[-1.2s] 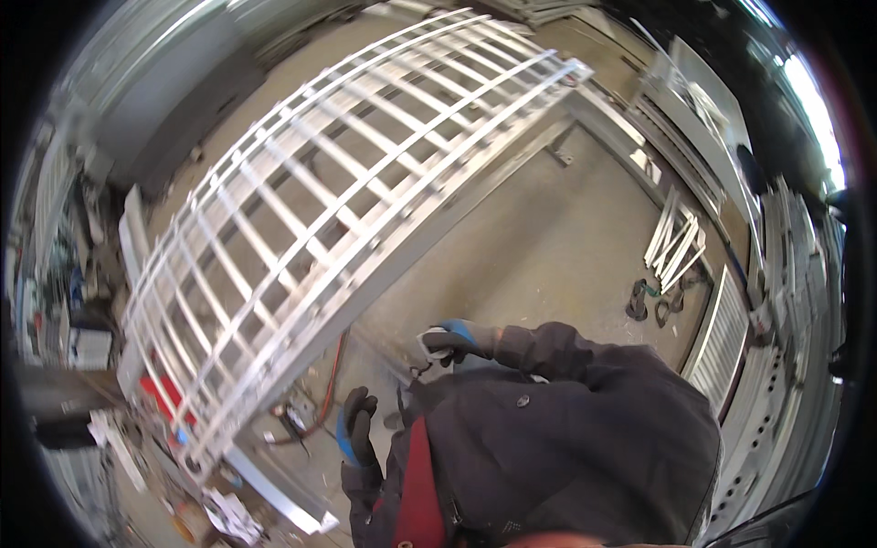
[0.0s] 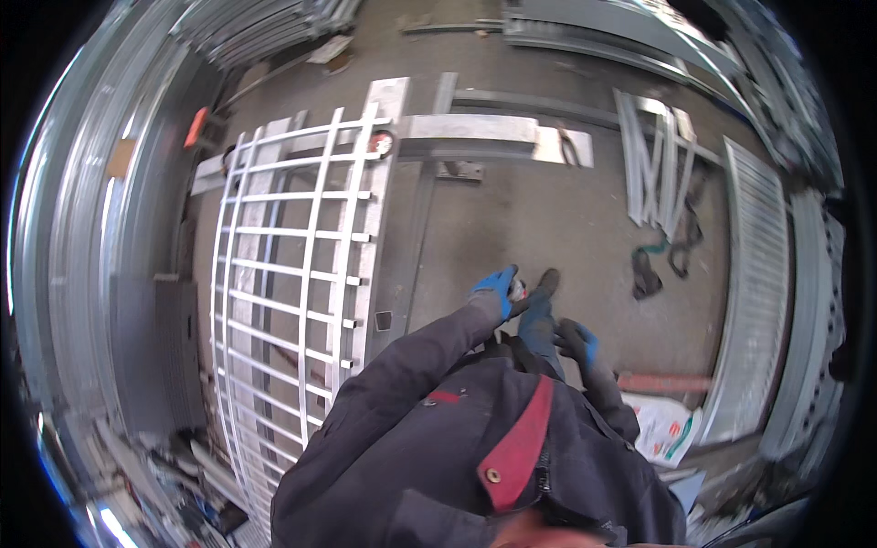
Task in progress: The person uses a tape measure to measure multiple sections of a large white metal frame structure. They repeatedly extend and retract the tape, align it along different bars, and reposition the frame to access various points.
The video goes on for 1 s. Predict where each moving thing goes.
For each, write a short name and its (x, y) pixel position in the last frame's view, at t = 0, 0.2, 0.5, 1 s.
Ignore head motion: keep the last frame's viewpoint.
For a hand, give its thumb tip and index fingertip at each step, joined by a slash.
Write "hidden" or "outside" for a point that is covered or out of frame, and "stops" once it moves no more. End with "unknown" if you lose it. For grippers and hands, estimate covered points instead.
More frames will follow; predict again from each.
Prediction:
small tape measure: (517, 289) (508, 235) (519, 171) (535, 151)
left hand: (523, 305)/(509, 270) (521, 236)/(504, 226) (533, 175)/(510, 164) (561, 162)/(538, 151)
right hand: (567, 330)/(560, 324) (612, 295)/(605, 299) (658, 208)/(650, 215) (666, 152)/(662, 162)

